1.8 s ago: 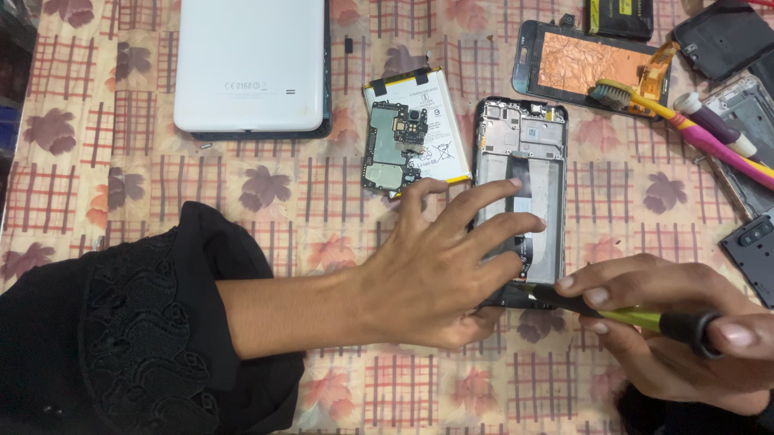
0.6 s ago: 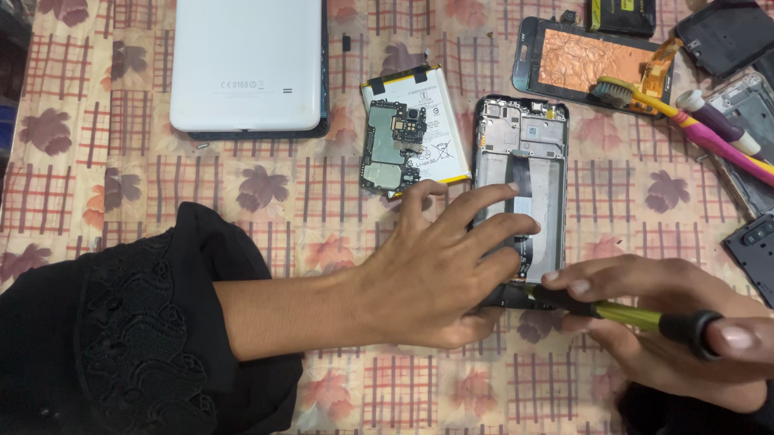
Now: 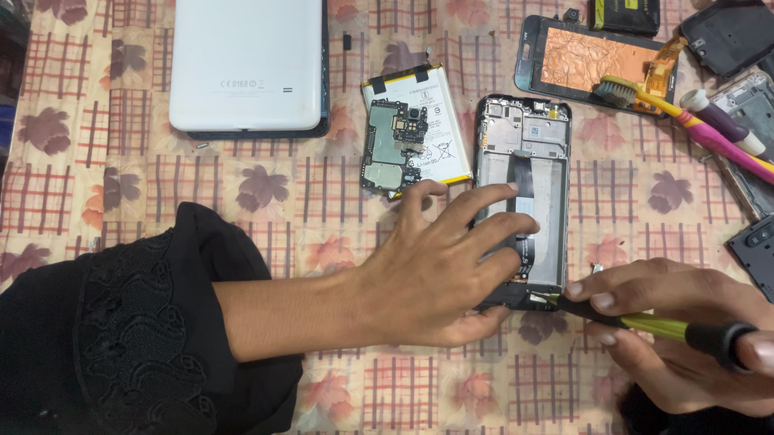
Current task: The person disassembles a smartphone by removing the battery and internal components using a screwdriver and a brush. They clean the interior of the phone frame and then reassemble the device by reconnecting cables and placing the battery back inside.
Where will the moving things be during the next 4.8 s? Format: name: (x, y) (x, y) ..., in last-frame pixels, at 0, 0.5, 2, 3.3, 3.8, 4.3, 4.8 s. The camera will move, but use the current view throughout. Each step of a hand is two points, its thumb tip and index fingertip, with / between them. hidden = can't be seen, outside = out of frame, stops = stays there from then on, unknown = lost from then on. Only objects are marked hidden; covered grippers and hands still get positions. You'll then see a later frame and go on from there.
green and black screwdriver: (641, 323) (640, 318) (649, 329) (647, 317) (647, 324) (654, 330) (557, 280)
left hand: (492, 317)/(490, 270) (491, 320)/(492, 273) (506, 323)/(507, 280) (501, 320)/(504, 288) (505, 327)/(493, 302) (503, 324)/(503, 267) (502, 327)/(495, 267)
right hand: (615, 347)/(627, 302) (611, 338)/(590, 305) (626, 331)/(613, 315) (617, 325)/(604, 295) (705, 329)/(613, 321) (609, 343)/(624, 310) (542, 339)/(552, 248)

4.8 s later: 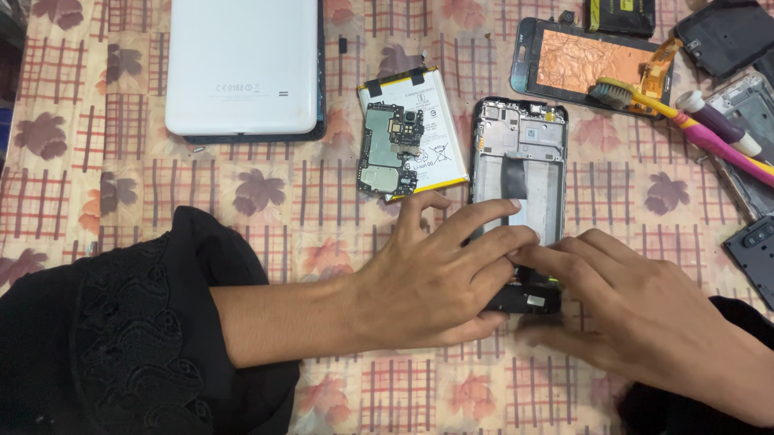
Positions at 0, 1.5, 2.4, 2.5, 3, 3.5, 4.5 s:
green and black screwdriver: (553, 280) (552, 285) (535, 304) (535, 303) (552, 321) (558, 311) (551, 339)
black plastic speaker cover: (521, 300) (434, 269) (406, 293) (409, 295) (406, 265) (415, 269) (367, 288)
black flex ribbon cable: (515, 199) (515, 199) (515, 199) (515, 199) (515, 199) (509, 212) (514, 278)
left hand: (499, 328)/(491, 268) (410, 273)/(406, 264) (393, 278)/(399, 271) (389, 288)/(394, 277) (382, 264)/(387, 255) (395, 276)/(392, 269) (397, 252)/(390, 235)
right hand: (539, 339)/(548, 249) (512, 291)/(531, 252) (508, 289)/(517, 269) (508, 289)/(519, 269) (508, 284)/(520, 268) (515, 271)/(523, 252) (508, 310)/(513, 299)

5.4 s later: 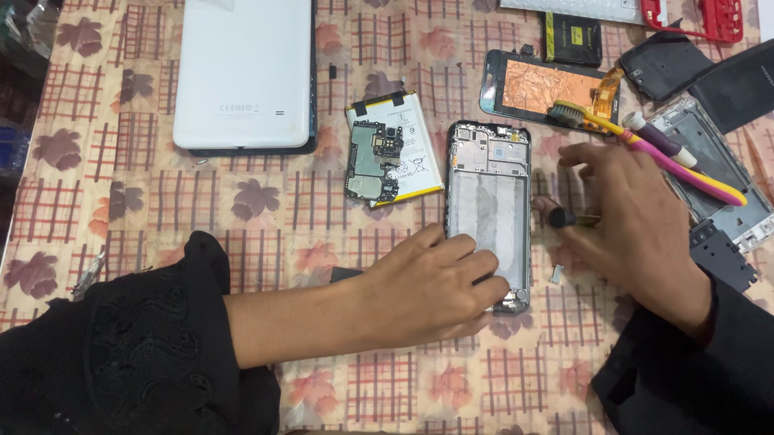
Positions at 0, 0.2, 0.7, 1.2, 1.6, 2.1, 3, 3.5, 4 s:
yellow and pink toothbrush: (646, 147) (646, 147) (646, 147) (642, 148) (653, 147) (689, 136) (583, 284) (566, 293) (603, 287)
small charging port circuit board: (508, 297) (497, 300) hidden hidden hidden (306, 244) stops
black flex ribbon cable: (542, 208) (523, 272) (544, 272) (516, 246) (487, 228) (487, 228) (486, 214) stops
left hand: (481, 318)/(477, 289) (484, 319)/(486, 283) (473, 278)/(539, 238) (408, 302)/(490, 223) (298, 243)/(303, 227) (441, 311)/(465, 287) (437, 329)/(487, 284) stops
right hand: (554, 216)/(570, 160) (546, 218)/(567, 167) (597, 165)/(604, 146) (629, 159)/(654, 128) (631, 165)/(659, 145) (646, 144)/(679, 121) (589, 293)/(565, 279) (585, 302)/(561, 280) (617, 290)/(604, 290)

